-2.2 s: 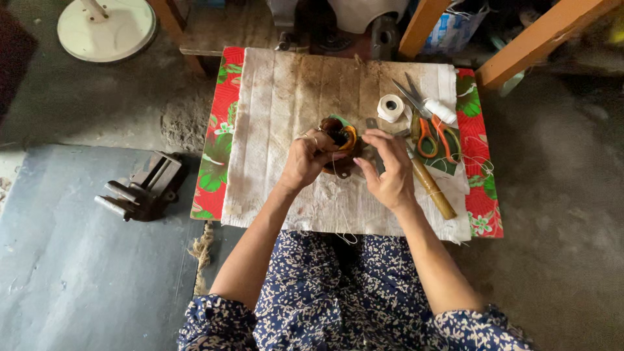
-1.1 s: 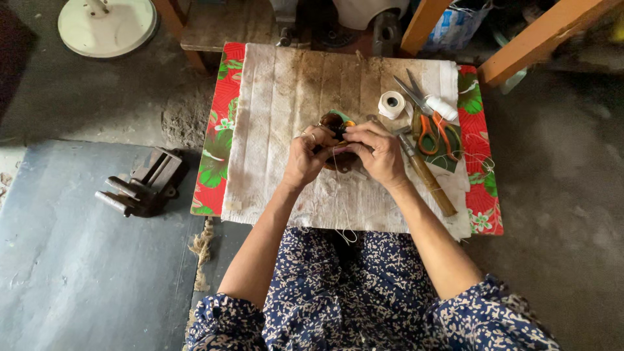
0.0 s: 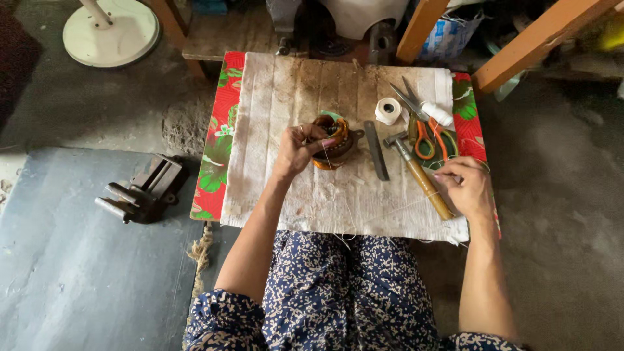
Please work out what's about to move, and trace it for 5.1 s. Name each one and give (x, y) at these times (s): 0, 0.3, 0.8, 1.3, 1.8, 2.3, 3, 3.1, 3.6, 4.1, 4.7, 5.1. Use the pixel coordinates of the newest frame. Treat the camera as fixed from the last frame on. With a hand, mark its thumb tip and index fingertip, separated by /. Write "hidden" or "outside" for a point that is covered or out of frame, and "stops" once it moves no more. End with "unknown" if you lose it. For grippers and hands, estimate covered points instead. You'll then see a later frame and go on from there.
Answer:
length of white thread: (380, 190) (349, 178) (347, 180) (346, 180) (348, 182) (343, 183) (333, 163) (330, 161) (335, 169) (330, 166) (333, 151) (374, 120)
left hand: (330, 142)/(325, 141) (332, 142)/(326, 141) (336, 146)/(328, 140) (336, 147)/(328, 140) (336, 147)/(327, 140) (337, 147)/(328, 140) (338, 152)/(329, 145) stops
right hand: (438, 175)/(439, 168) (383, 158)/(383, 152) (365, 164)/(368, 164) (359, 165)/(361, 165) (357, 164)/(359, 165) (356, 166)/(358, 164) (336, 161)/(341, 161) (333, 159)/(339, 160) (344, 134)/(334, 130) (330, 133)/(339, 145) (331, 117)/(335, 115) (510, 60)/(526, 61)

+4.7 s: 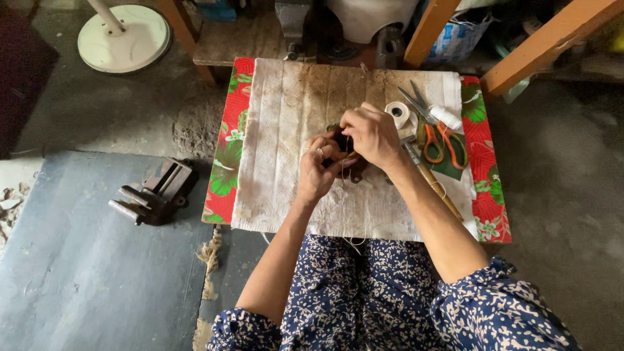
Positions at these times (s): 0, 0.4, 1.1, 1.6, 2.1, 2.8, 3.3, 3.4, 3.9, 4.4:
length of white thread: (345, 161) (388, 131) (360, 164) (354, 174) (359, 178) (364, 177) (376, 179) (379, 180) (420, 163) (456, 188)
right hand: (344, 128)/(347, 125) (529, 70)/(546, 72) (376, 152)/(382, 154) (359, 165)/(363, 162) (375, 178)/(363, 170) (377, 186)/(369, 166) (403, 192)/(392, 175) (406, 191)/(395, 175) (523, 165)/(514, 167) (560, 124)/(546, 127)

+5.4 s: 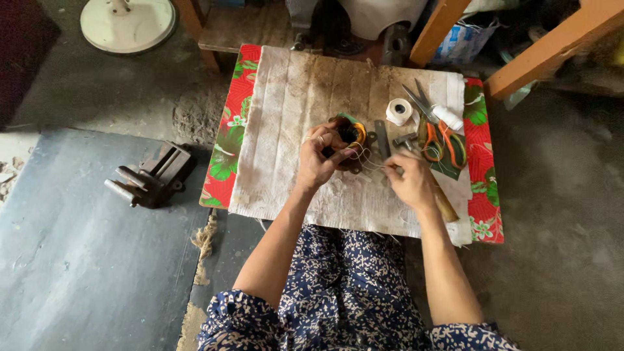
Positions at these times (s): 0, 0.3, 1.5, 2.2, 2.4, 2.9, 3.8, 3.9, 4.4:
length of white thread: (370, 161) (438, 165) (368, 164) (384, 160) (384, 161) (387, 163) (376, 175) (377, 179) (391, 182)
right hand: (383, 169)/(386, 166) (520, 185)/(529, 183) (383, 173)/(387, 165) (420, 158)/(416, 164) (423, 152)/(419, 159) (429, 167)/(420, 165) (410, 173)/(405, 157) (408, 188)/(405, 174) (416, 181)/(418, 178)

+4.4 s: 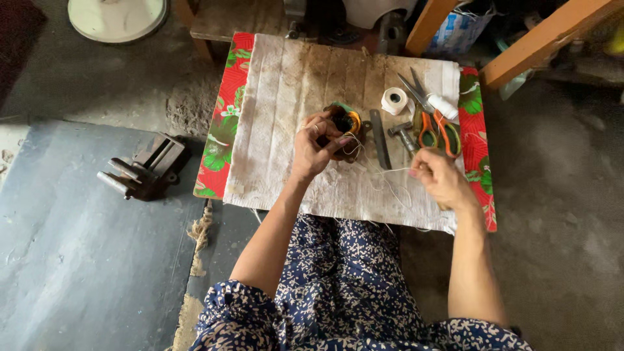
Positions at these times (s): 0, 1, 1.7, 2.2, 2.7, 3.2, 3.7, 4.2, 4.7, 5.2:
length of white thread: (386, 171) (453, 179) (381, 162) (395, 141) (463, 146) (359, 143) (361, 135) (359, 138) (355, 138) (407, 145)

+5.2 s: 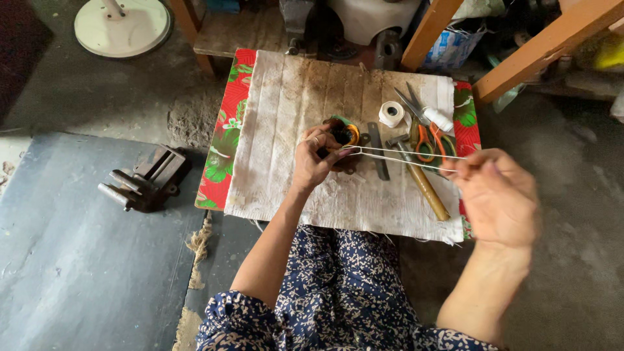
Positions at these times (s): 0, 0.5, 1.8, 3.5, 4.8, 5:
length of white thread: (405, 156) (456, 171) (372, 163) (459, 160) (370, 157) (354, 153)

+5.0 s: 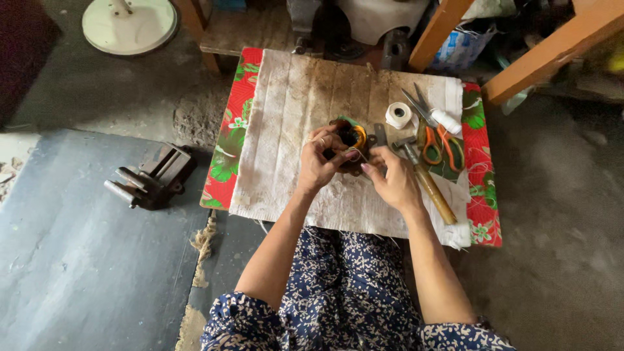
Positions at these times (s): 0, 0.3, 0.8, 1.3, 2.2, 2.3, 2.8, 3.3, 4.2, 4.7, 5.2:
length of white thread: (361, 156) (365, 142) (358, 147) (365, 149) (362, 161) (363, 159) (358, 154) (357, 169) (358, 162) (358, 165) (371, 139)
right hand: (369, 163)/(374, 155) (377, 135)/(371, 144) (358, 114)/(357, 128) (376, 142)/(372, 153) (362, 165)/(365, 166) (362, 163)/(366, 165) (360, 156)/(367, 161) (360, 176)/(361, 180) (356, 167)/(367, 173) (360, 170)/(370, 176) (359, 151)/(374, 151)

